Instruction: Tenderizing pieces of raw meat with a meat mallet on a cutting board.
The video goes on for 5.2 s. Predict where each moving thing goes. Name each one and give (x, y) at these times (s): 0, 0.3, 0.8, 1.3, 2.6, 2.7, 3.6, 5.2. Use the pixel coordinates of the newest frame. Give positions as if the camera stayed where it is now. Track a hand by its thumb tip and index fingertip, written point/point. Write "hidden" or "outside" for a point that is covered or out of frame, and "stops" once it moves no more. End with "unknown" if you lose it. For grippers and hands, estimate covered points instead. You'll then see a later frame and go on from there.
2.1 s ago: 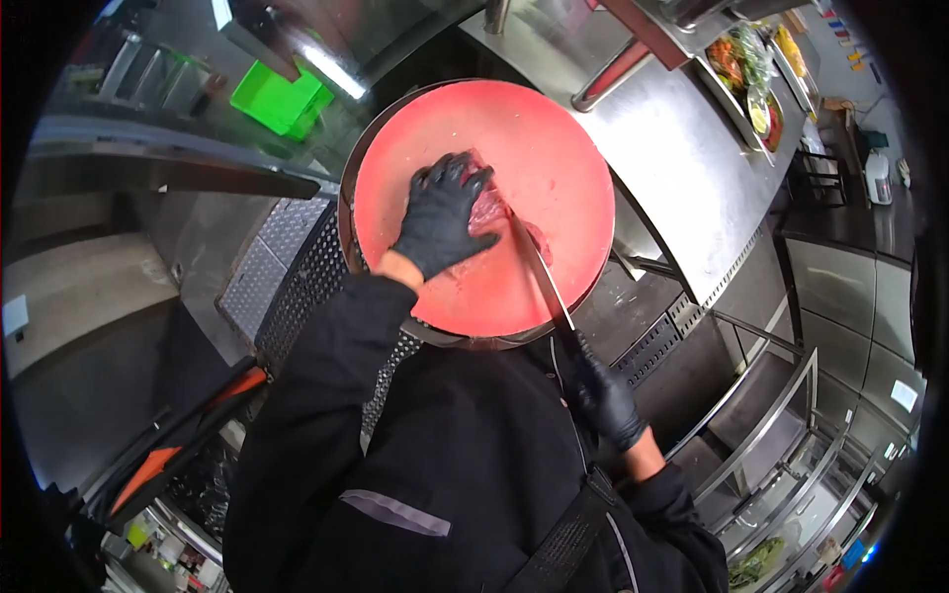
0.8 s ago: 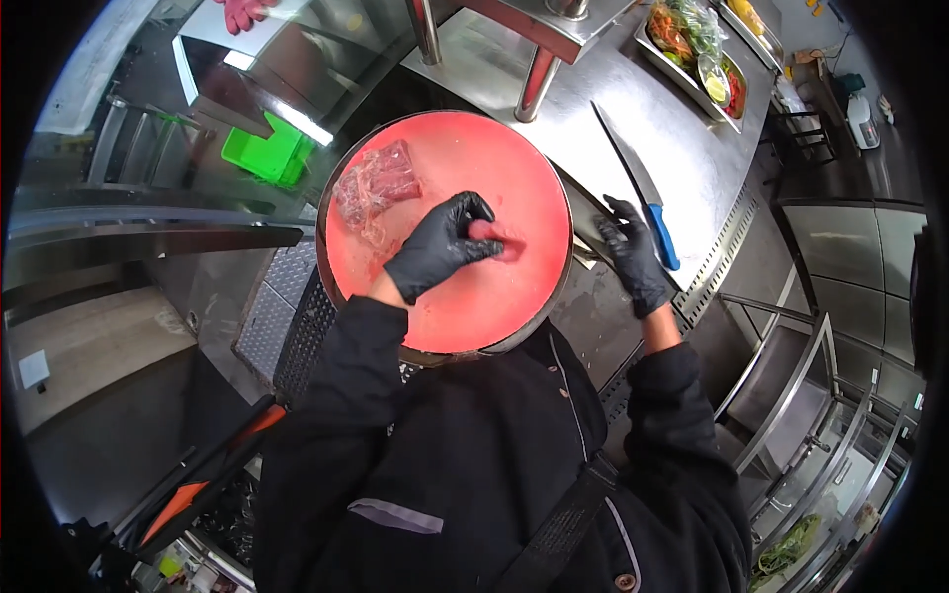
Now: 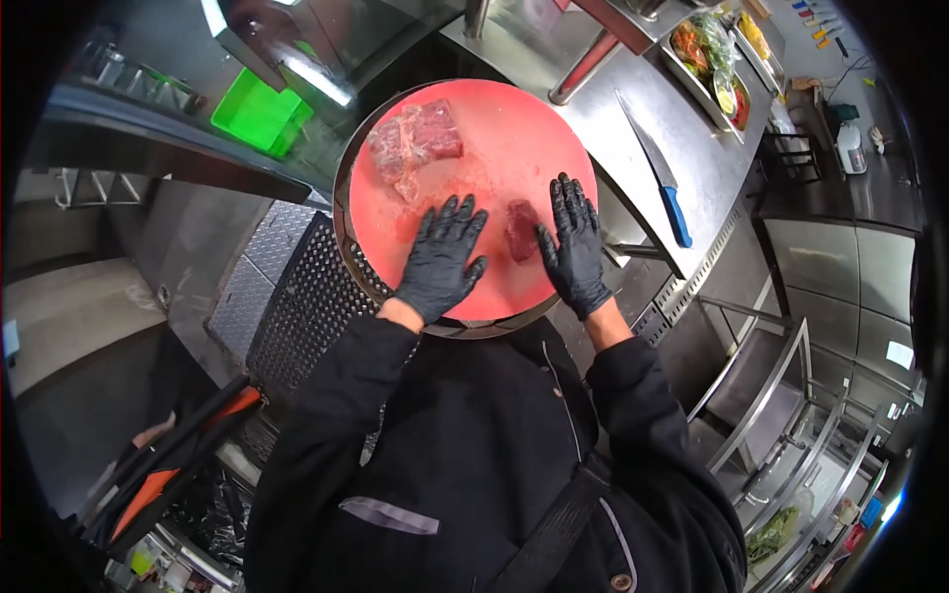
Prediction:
metal meat mallet: hidden hidden hidden hidden (282, 511) (266, 501) (338, 535) (538, 243)
left hand: (482, 259)/(482, 213) (400, 313)/(369, 278) (452, 479)/(442, 473) (480, 510)/(484, 508) (378, 545)/(379, 542) (369, 548)/(369, 543) (323, 543)/(317, 533) (491, 197)/(501, 180)
right hand: (530, 235)/(543, 192) (511, 224)/(534, 171) (466, 300)/(459, 261) (347, 520)/(339, 514) (267, 506)/(270, 504) (261, 499)/(264, 500) (360, 551)/(353, 544) (562, 289)/(559, 290)

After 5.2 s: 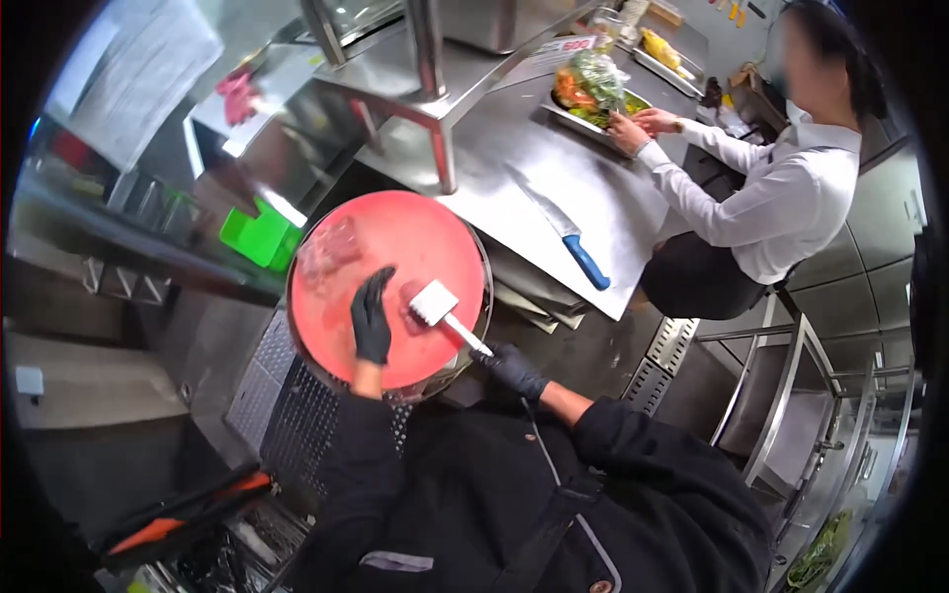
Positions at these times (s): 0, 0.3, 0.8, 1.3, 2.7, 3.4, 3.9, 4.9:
metal meat mallet: (449, 317) (448, 322) (455, 324) (443, 303) (441, 297) stops
left hand: (377, 284)/(388, 270) (384, 312)/(369, 292) (387, 312)/(374, 289) (389, 312)/(374, 291) (392, 316)/(378, 293) stops
right hand: (475, 353)/(481, 356) (476, 352)/(483, 363) (479, 354)/(482, 369) (462, 334)/(471, 349) (462, 322)/(466, 344) stops

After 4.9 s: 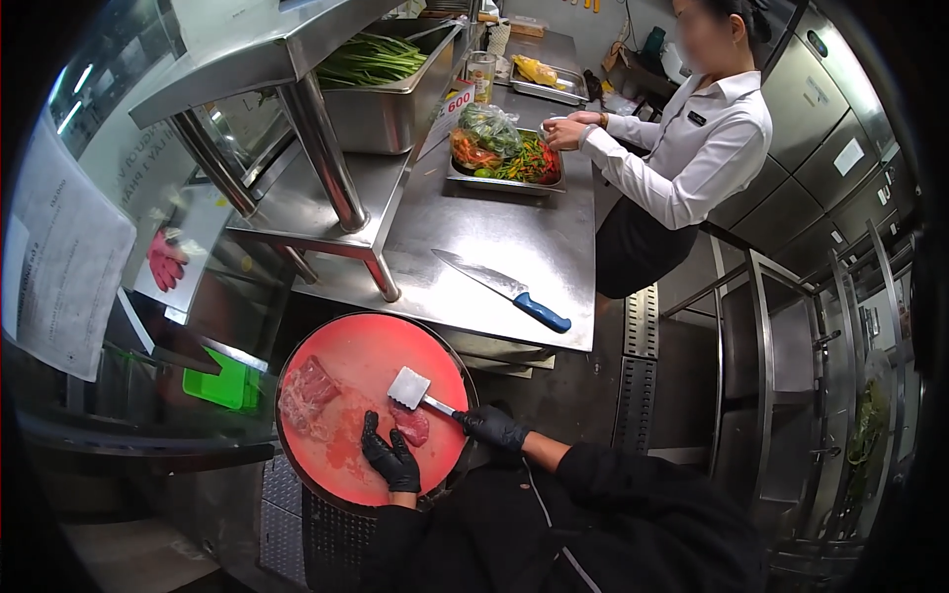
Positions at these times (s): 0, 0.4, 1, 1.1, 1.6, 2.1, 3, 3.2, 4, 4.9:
metal meat mallet: (426, 397) (424, 397) (425, 397) (423, 398) (425, 397) (424, 398) (425, 399) (427, 392) (445, 391) (441, 418)
left hand: (392, 430)/(371, 417) (391, 429)/(371, 417) (393, 429)/(372, 416) (392, 429)/(371, 416) (392, 428)/(372, 416) (392, 429)/(373, 416) (443, 494)/(473, 496) (432, 460)/(448, 453) (367, 454)/(353, 439) (369, 453)/(353, 438)
right hand: (455, 416)/(465, 431) (454, 417)/(465, 432) (455, 416)/(465, 432) (454, 417)/(464, 432) (455, 416)/(466, 432) (454, 417)/(464, 430) (456, 415)/(466, 431) (466, 415)/(472, 430) (472, 415)/(484, 432) (477, 430)/(490, 442)

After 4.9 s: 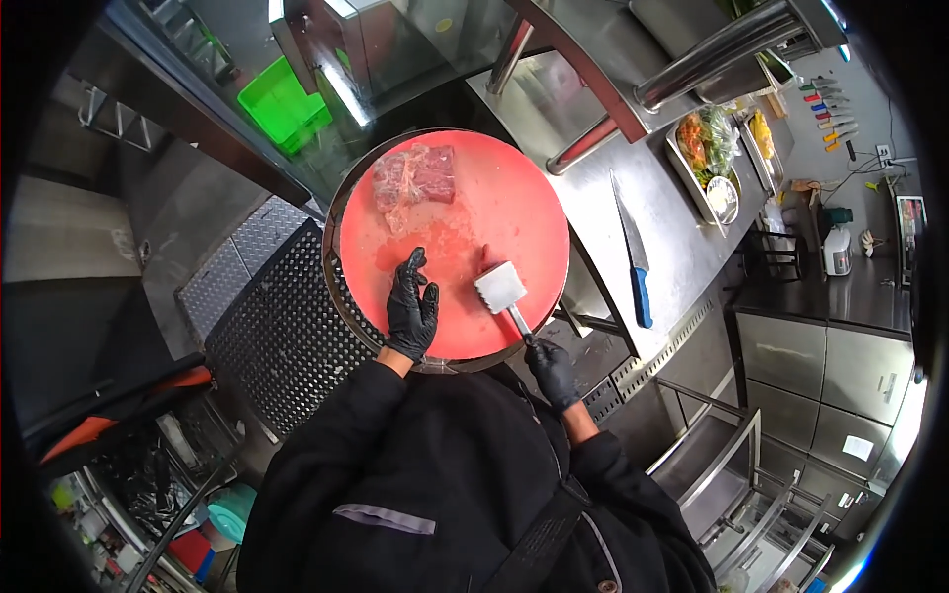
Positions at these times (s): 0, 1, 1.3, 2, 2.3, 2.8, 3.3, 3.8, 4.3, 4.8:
metal meat mallet: (510, 304) (580, 308) (541, 319) (517, 313) (512, 314) (521, 326) (573, 327) (545, 322) (560, 311) (579, 266)
small slice of raw meat: (491, 267) (520, 294) (490, 297) (482, 296) (482, 296) (482, 296) (486, 277) (456, 286) (468, 278) (479, 270)
left hand: (424, 280)/(421, 253) (492, 264)/(494, 272) (458, 309)/(457, 300) (454, 298)/(456, 285) (435, 280)/(444, 273) (410, 271)/(429, 268) (480, 290)/(481, 263) (443, 258)/(460, 257) (496, 335)/(506, 290) (468, 273)/(457, 242)
right hand: (533, 341)/(529, 359) (580, 353)/(566, 373) (556, 355)/(546, 369) (537, 359)/(536, 369) (543, 360)/(539, 372) (540, 360)/(538, 376) (583, 368)/(572, 386) (564, 365)/(558, 380) (570, 358)/(558, 373) (582, 332)/(565, 347)

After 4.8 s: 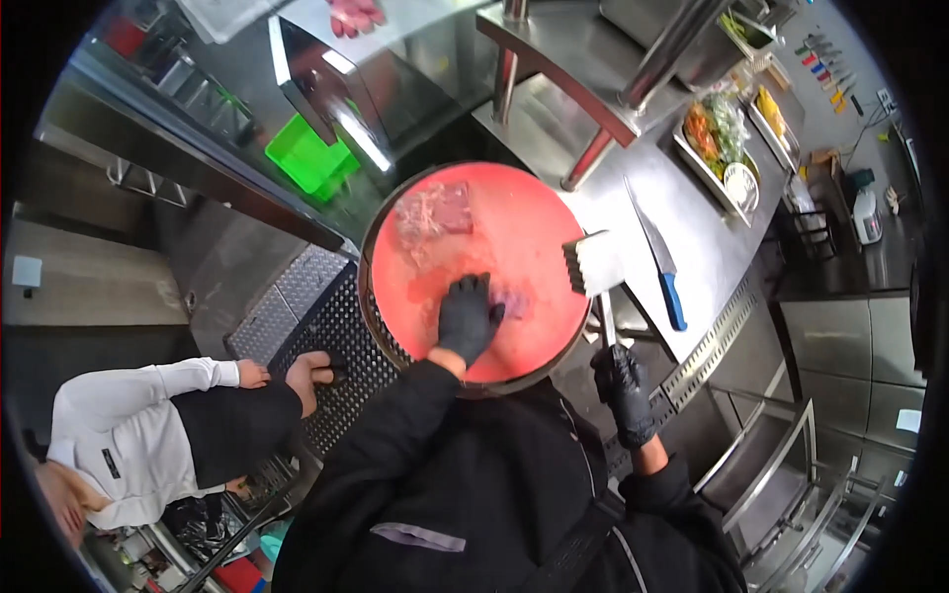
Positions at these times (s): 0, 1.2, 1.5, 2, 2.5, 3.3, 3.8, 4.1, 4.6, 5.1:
metal meat mallet: (602, 288) (561, 342) (588, 326) (558, 334) (623, 377) (524, 343) (575, 379) (591, 348) (595, 333) (636, 310)
small slice of raw meat: (507, 304) (513, 329) (514, 330) (503, 333) (510, 325) (510, 325) (510, 325) (510, 325) (525, 325) (542, 309)
left hand: (501, 305)/(487, 277) (492, 333)/(474, 319) (526, 385)/(530, 344) (523, 384)/(518, 353) (491, 361)/(481, 345) (438, 323)/(433, 300) (437, 315)/(442, 297) (436, 323)/(441, 304) (515, 328)/(507, 312) (518, 349)/(516, 342)
right hand: (612, 351)/(597, 367) (585, 380)/(586, 394) (604, 373)/(597, 396) (579, 374)/(577, 384) (598, 396)/(588, 387) (554, 384)/(557, 380) (569, 390)/(563, 391) (578, 390)/(574, 396) (602, 376)/(594, 394) (632, 376)/(621, 389)

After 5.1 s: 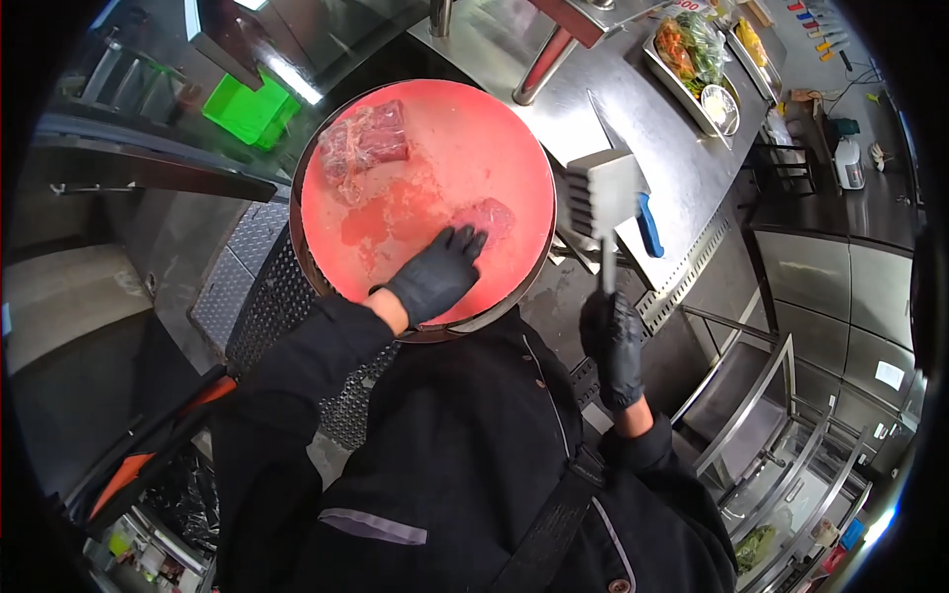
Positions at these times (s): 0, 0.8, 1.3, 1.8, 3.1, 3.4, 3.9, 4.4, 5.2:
metal meat mallet: (607, 225) (591, 220) (572, 205) (552, 208) (571, 302) (535, 252) (531, 235) (521, 244) (546, 322)
small slice of raw meat: (483, 222) (477, 226) (470, 231) (474, 242) (474, 242) (474, 250) (474, 253) (474, 253) (491, 250)
left hand: (470, 275)/(468, 268) (487, 298)/(482, 255) (485, 315)/(483, 275) (472, 338)/(461, 334) (490, 357)/(473, 343) (492, 326)/(487, 303) (484, 352)/(471, 343) (448, 321)/(438, 323) (479, 234)/(454, 229)
right hand: (606, 304)/(593, 319) (585, 292)/(580, 308) (590, 269)/(583, 302) (569, 280)/(561, 317) (555, 330)/(553, 318) (565, 312)/(571, 334) (559, 292)/(554, 312) (550, 292)/(544, 317) (562, 351)/(565, 363)

